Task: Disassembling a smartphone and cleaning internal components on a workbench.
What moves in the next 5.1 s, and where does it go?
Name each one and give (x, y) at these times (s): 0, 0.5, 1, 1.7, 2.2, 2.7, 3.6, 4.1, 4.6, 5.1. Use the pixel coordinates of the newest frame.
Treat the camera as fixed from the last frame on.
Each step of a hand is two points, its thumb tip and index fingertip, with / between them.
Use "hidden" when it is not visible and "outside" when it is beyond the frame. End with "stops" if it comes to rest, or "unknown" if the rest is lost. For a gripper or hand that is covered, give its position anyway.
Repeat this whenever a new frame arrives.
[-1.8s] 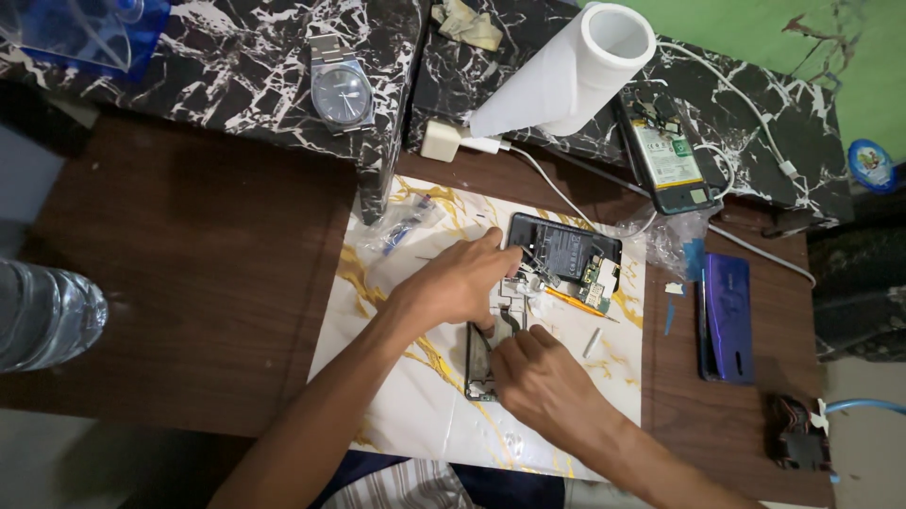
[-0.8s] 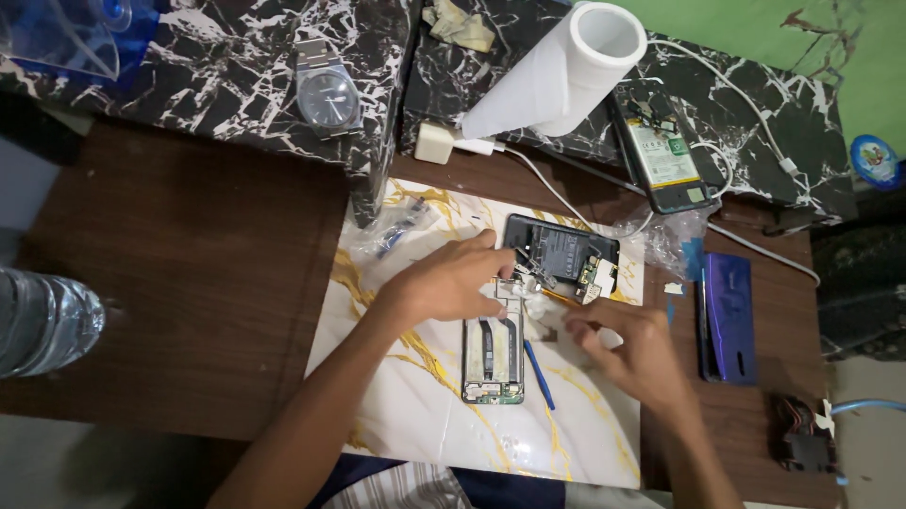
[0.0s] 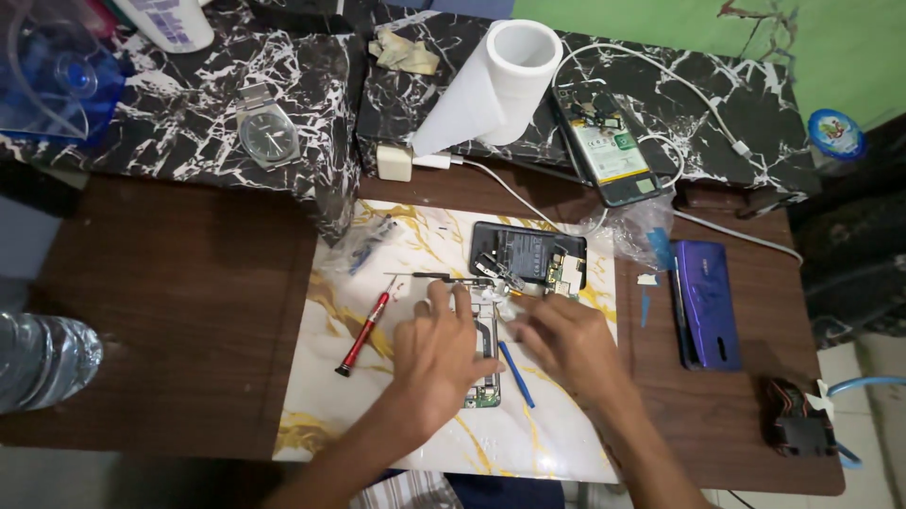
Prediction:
opened phone chassis with metal interior: (478, 349) (472, 331) (456, 337) (454, 326) (459, 328) (452, 335) stops
small white tissue wad: (510, 325) (503, 327) (515, 330) (508, 310) (509, 315) (494, 312) (474, 320) stops
left hand: (498, 367)/(457, 299) (463, 376)/(456, 282) (425, 355)/(468, 328) (436, 363)/(462, 333) (441, 364)/(464, 335) (443, 366)/(473, 326) (441, 365)/(460, 331) (443, 362)/(448, 319) stops
right hand: (518, 327)/(520, 306) (516, 339)/(516, 319) (518, 352)/(529, 338) (508, 355)/(498, 331) (520, 323)/(511, 299) (519, 325)/(501, 304) (486, 328)/(484, 315) (484, 333)/(484, 319) (483, 336)/(482, 327) (488, 329)/(486, 320)

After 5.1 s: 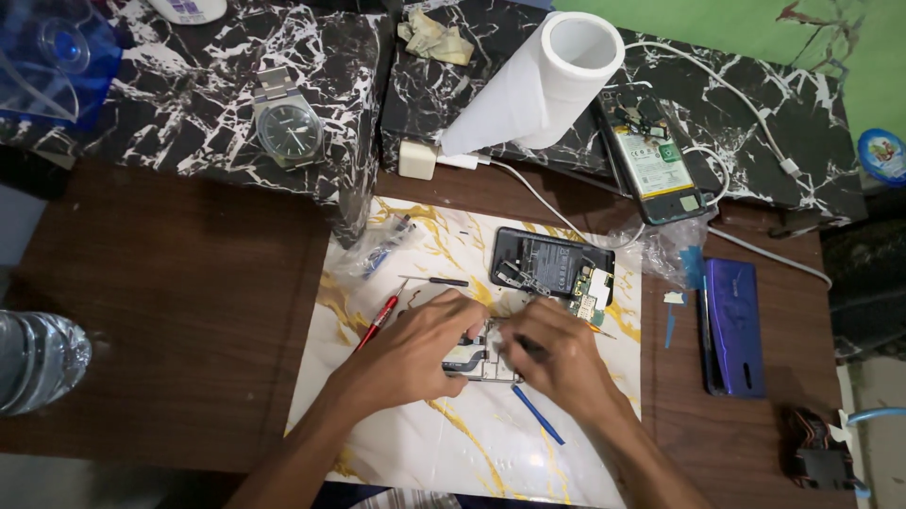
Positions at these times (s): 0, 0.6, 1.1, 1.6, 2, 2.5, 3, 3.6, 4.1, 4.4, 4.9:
small white tissue wad: (494, 338) (490, 350) (493, 339) (494, 340) (494, 342) (488, 347) (493, 339) (492, 338) (503, 340) (514, 320) (511, 340)
left hand: (458, 382)/(466, 336) (457, 353)/(484, 331) (451, 383)/(478, 325) (453, 385)/(480, 324) (454, 385)/(479, 325) (450, 385)/(478, 325) stops
right hand: (506, 346)/(506, 338) (505, 349)/(506, 337) (506, 349)/(506, 337) (504, 352)/(506, 343) (504, 355)/(503, 342) (502, 355)/(500, 344) (508, 347)/(507, 337) (507, 337)/(509, 331) (515, 350)/(515, 342) (531, 329)/(530, 317) (524, 345)/(522, 336)

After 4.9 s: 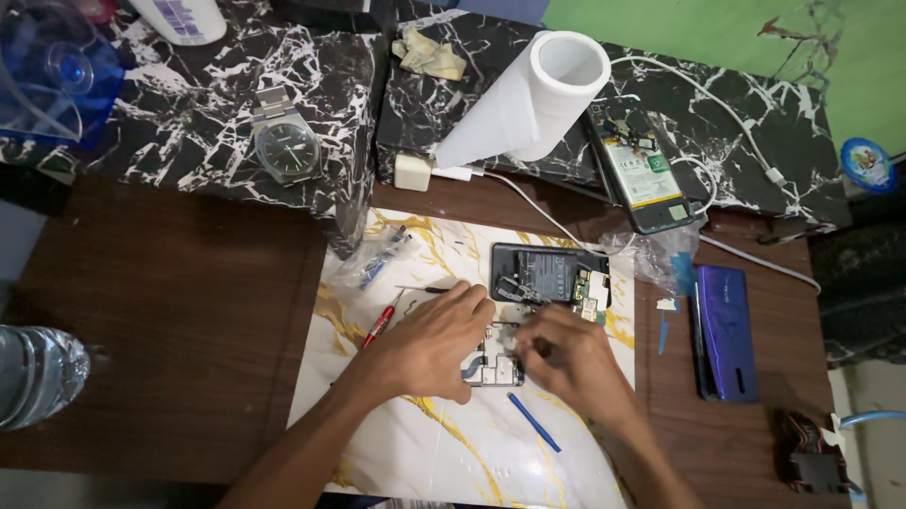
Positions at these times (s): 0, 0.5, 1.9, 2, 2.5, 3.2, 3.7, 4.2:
small white tissue wad: (511, 344) (492, 345) (482, 368) (487, 368) (484, 366) (496, 365) (505, 362) (504, 361)
right hand: (525, 349)/(523, 340) (506, 342)/(508, 334) (498, 377)/(497, 369) (501, 380)/(498, 371) (500, 379)/(498, 370) (511, 374)/(510, 363) (520, 373)/(519, 364) (518, 366)/(517, 355)

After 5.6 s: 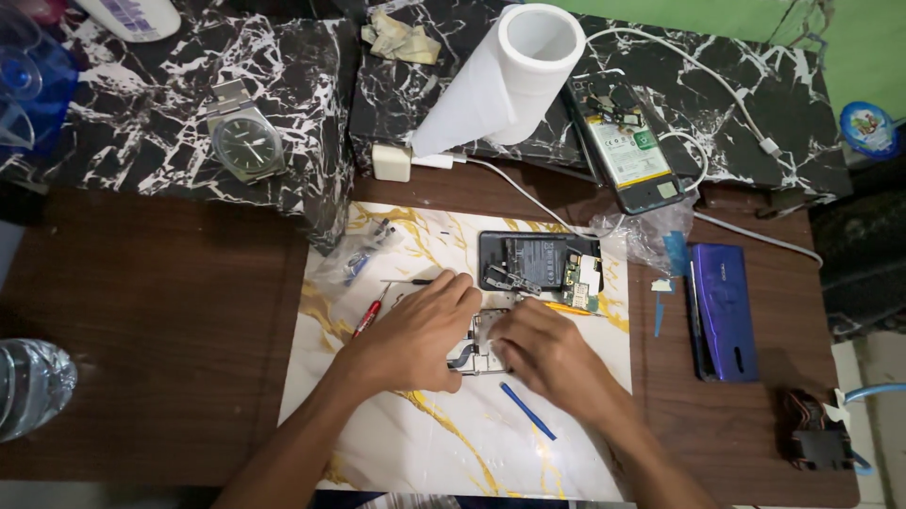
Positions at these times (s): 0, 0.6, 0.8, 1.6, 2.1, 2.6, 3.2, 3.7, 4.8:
opened phone chassis with metal interior: (466, 352) (461, 356) (460, 359) (463, 356) (464, 354) (464, 356) (464, 352) (461, 351) (448, 369)
small white tissue wad: (486, 339) (476, 349) (472, 343) (481, 334) (496, 329) (501, 343) (483, 362) (498, 354) (611, 249)
left hand: (449, 379)/(466, 314) (447, 381)/(464, 314) (448, 381)/(465, 313) (446, 383)/(464, 315) (446, 382)/(467, 307) (445, 384)/(464, 315) (448, 386)/(464, 310) (443, 383)/(461, 312) (484, 317)/(465, 312)
right hand: (501, 348)/(502, 336) (489, 350)/(489, 341) (489, 346)/(489, 338) (493, 332)/(492, 320) (511, 331)/(508, 319) (513, 356)/(511, 345) (501, 366)/(496, 354) (513, 366)/(506, 354) (568, 317)/(586, 260)

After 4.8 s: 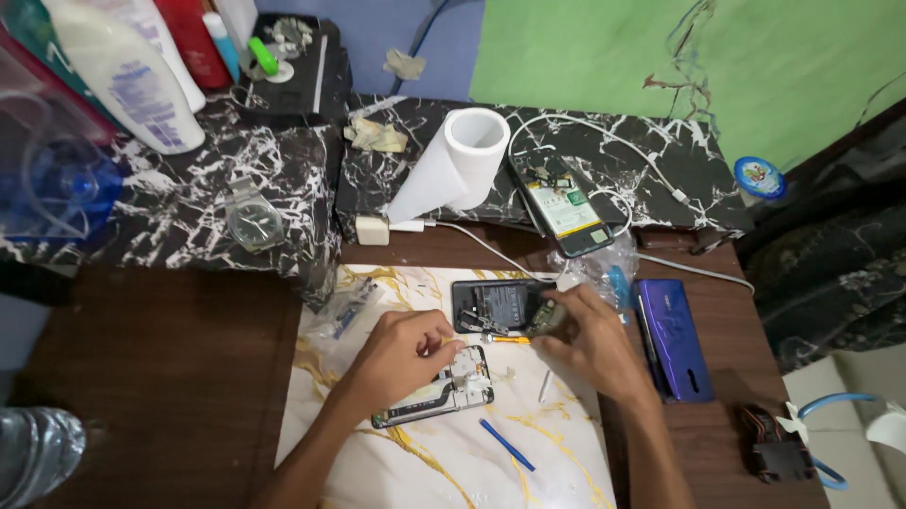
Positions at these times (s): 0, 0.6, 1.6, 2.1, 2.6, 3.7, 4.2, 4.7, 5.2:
small white tissue wad: (566, 283) hidden (490, 346) (480, 346) (462, 367) (513, 339) (511, 353) (490, 363) (519, 361)
green phone motherboard with metal shields: (549, 317) (470, 366) (455, 342) (466, 348) (475, 336) (475, 348) stops
left hand: (461, 347)/(446, 345) (467, 362)/(465, 352) (455, 353)/(465, 333) (464, 353)/(481, 348) (464, 344)/(483, 337) (465, 347)/(488, 341) (467, 355)/(479, 347) (475, 361)/(482, 353) (473, 358)/(486, 351)
right hand: (539, 345)/(548, 294) (493, 343)/(487, 328) (498, 359)/(486, 340) (489, 351)/(479, 333) (478, 362)/(476, 352) (516, 347)/(516, 335) (512, 350)/(498, 338) (494, 361)/(490, 352) (500, 358)/(495, 358)

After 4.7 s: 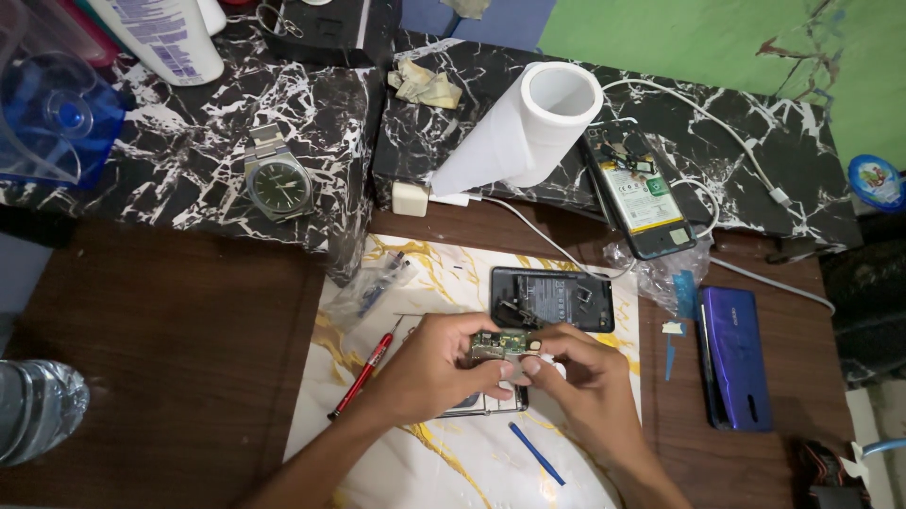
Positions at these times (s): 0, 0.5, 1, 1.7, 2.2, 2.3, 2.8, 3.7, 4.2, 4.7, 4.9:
small white tissue wad: (522, 368) (556, 369) (559, 370) (562, 372) (570, 343) (562, 346) (514, 359) hidden hidden hidden hidden
green phone motherboard with metal shields: (504, 352) (507, 357) (510, 357) (508, 359) (512, 351) (512, 347) (510, 341) (507, 330) (506, 339) (494, 330) (482, 331)
left hand: (510, 369)/(517, 359) (510, 368)/(523, 358) (512, 377)/(521, 370) (511, 383)/(520, 368) (500, 357)/(532, 336) (496, 351)/(531, 334) (491, 345)/(524, 333) (485, 329)/(519, 320) (489, 335)/(514, 333) (483, 344)/(500, 321) (487, 362)/(487, 320)
right hand: (527, 366)/(523, 355) (534, 363)/(528, 361) (537, 367)/(531, 364) (539, 368)/(535, 366) (568, 348)/(556, 328) (575, 355)/(563, 326) (533, 367)/(534, 349) (543, 448)/(533, 438) unknown

